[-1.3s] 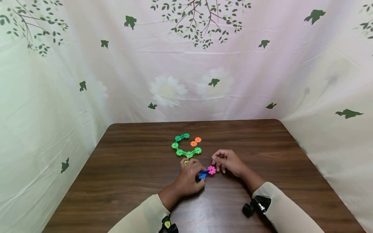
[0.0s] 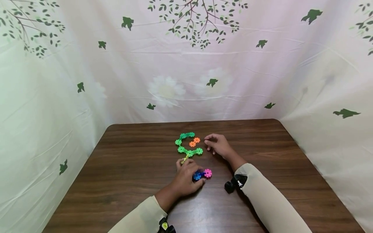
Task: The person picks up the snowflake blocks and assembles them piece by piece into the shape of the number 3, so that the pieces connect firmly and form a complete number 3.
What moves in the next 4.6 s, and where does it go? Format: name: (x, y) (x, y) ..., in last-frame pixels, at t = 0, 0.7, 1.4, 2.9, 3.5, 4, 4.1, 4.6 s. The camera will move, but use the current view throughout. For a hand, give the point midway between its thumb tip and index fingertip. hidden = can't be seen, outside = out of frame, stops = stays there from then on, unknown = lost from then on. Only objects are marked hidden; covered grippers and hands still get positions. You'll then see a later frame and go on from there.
orange snowflake block: (196, 140) (196, 140) (201, 139) (213, 155) (216, 166) stops
right hand: (207, 141) (203, 141) (204, 142) (217, 158) (219, 169) stops

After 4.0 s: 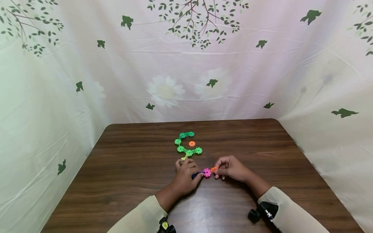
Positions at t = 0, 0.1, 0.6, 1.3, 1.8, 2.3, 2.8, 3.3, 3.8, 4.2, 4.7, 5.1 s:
right hand: (218, 173) (218, 174) (218, 173) (216, 175) (217, 177) (216, 175) (217, 170) (215, 158) (211, 153) (209, 148) (206, 143) (201, 143)

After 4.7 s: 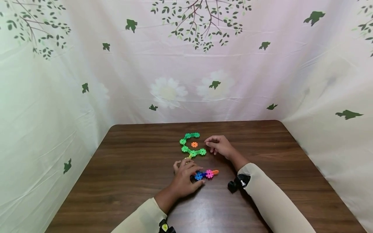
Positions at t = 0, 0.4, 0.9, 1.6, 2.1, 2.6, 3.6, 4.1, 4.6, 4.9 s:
multicolored snowflake block assembly: (193, 154) (193, 154) (193, 154) (192, 156) (190, 161) (188, 163) (192, 157) (195, 151) stops
pink snowflake block: (209, 174) (209, 174) (209, 174) (208, 177) (205, 184) (205, 186) (208, 178) (212, 169) stops
orange snowflake block: (216, 172) (215, 172) (215, 172) (214, 176) (212, 182) (211, 184) (214, 176) (217, 167) stops
orange snowflake block: (194, 144) (194, 144) (194, 144) (198, 148) (200, 151) (206, 153) (216, 161) (221, 159) (223, 163) (223, 164)
left hand: (207, 177) (208, 177) (208, 177) (207, 181) (205, 185) (211, 187) (214, 180) (217, 171) stops
right hand: (208, 144) (203, 144) (202, 144) (202, 147) (205, 153) (209, 153) (219, 162) (222, 160) (224, 165) (225, 165)

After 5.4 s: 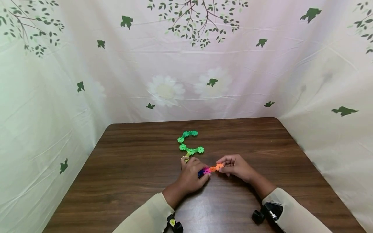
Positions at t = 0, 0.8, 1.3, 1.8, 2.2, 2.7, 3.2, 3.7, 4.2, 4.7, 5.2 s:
left hand: (212, 173) (212, 174) (214, 174) (213, 175) (211, 174) (212, 175) (212, 176) (212, 177) (212, 177) (204, 166) (189, 148)
right hand: (222, 169) (219, 171) (215, 173) (216, 174) (219, 170) (216, 171) (215, 170) (213, 172) (212, 171) (215, 162) (208, 159)

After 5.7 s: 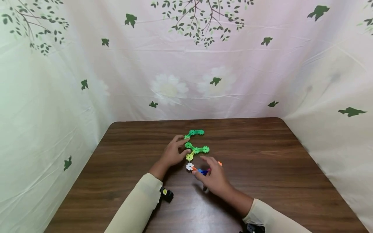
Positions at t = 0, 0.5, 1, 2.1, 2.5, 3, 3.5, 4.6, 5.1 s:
pink snowflake block: (209, 172) hidden hidden (216, 151) (216, 149) (217, 149) (216, 150) (212, 143) (211, 142)
orange snowflake block: (215, 169) (215, 170) hidden (215, 148) (215, 146) (214, 145) (215, 146) (209, 140) (208, 139)
orange snowflake block: (220, 164) (220, 164) (218, 165) (213, 145) (212, 142) (212, 142) (212, 142) (205, 137) (204, 137)
left hand: (193, 145) (193, 146) (193, 146) (187, 155) (189, 157) (190, 150) (195, 150) (195, 152) (193, 144)
right hand: (199, 166) (195, 169) (196, 173) (212, 163) (214, 161) (210, 160) (204, 160) (207, 160) (202, 158)

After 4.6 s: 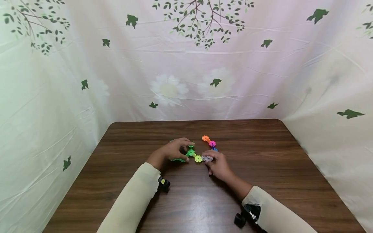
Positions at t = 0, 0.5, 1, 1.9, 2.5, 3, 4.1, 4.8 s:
multicolored snowflake block assembly: (191, 153) (191, 153) (191, 153) (193, 150) (196, 151) stops
pink snowflake block: (212, 144) (211, 143) (212, 144) (204, 132) (197, 133) (194, 133) (190, 132) (189, 131)
orange snowflake block: (209, 141) (208, 140) (209, 141) (200, 132) (193, 134) (190, 133) (186, 134) (185, 133)
orange snowflake block: (205, 138) (204, 138) (205, 139) (195, 132) (188, 135) (185, 135) (182, 136) (182, 136)
left hand: (195, 153) (193, 145) (194, 145) (191, 145) (192, 148) stops
right hand: (206, 160) (201, 159) (200, 161) (207, 148) (211, 149) (207, 153) (208, 151) (209, 151)

